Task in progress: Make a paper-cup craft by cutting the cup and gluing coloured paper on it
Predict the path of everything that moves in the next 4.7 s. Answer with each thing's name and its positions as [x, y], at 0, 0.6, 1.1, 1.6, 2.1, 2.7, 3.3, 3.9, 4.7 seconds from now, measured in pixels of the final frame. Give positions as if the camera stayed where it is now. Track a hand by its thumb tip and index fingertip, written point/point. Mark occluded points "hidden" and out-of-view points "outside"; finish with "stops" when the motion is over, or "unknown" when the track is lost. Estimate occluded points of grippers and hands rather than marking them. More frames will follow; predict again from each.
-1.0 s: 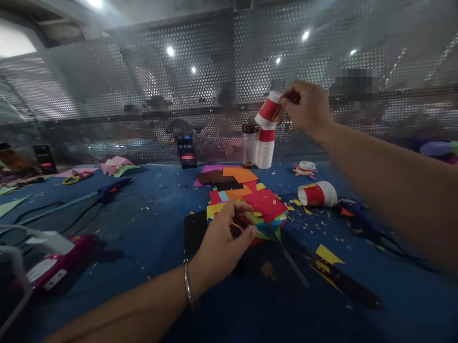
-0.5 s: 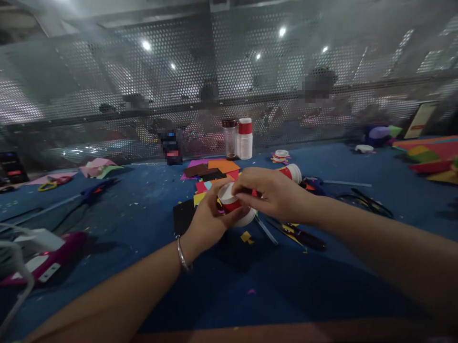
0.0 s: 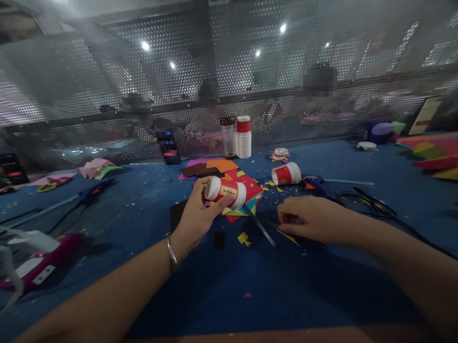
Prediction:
red and white paper cup: [226, 192] [228, 190] [227, 191] [232, 190] [238, 191] stops
dark red-handled scissors: [301, 239] [295, 229] [291, 221] [288, 212] [276, 212] [260, 221] stops
left hand: [231, 194]/[218, 182] [233, 201]/[217, 182] [224, 189]/[217, 184] [230, 193]/[224, 182] [240, 200]/[231, 183] [244, 206]/[229, 188] [244, 206]/[228, 189] stops
right hand: [282, 225]/[288, 227] [288, 224]/[292, 225] [291, 228]/[296, 231] [285, 203]/[286, 209] [269, 202]/[271, 207] [248, 208]/[257, 218] [247, 208]/[249, 224] stops

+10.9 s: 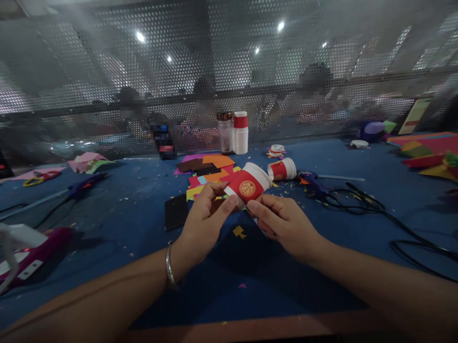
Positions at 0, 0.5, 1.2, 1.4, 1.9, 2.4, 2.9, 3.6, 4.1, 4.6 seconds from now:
left hand: [237, 195]/[231, 189] [240, 201]/[232, 190] [240, 197]/[233, 181] [240, 193]/[242, 193] [246, 206]/[245, 185] [238, 194]/[232, 175] [246, 203]/[241, 181] [248, 203]/[239, 181] [246, 202]/[237, 178] [248, 203]/[237, 183]

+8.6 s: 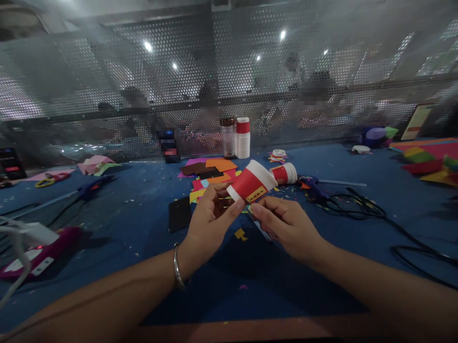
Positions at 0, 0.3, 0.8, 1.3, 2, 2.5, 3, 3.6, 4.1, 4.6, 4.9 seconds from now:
left hand: [245, 201]/[237, 189] [245, 200]/[237, 187] [247, 204]/[236, 186] [242, 197]/[227, 184] [252, 209]/[238, 192] [252, 209]/[238, 193] [252, 207]/[238, 193] [243, 198]/[237, 182] [243, 198]/[236, 185] [244, 201]/[234, 184] [243, 200]/[233, 182]

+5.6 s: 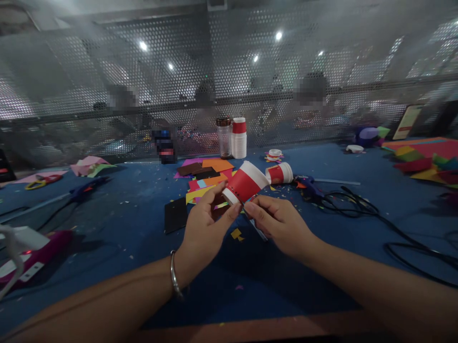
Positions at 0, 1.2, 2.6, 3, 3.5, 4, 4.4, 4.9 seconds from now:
dark red-handled scissors: [248, 213] [248, 212] [247, 211] [246, 212] [245, 210] [242, 206] stops
left hand: [242, 203]/[232, 185] [239, 202]/[231, 194] [242, 206]/[232, 195] [244, 208]/[233, 197] [237, 201]/[230, 192] [240, 203]/[233, 194] stops

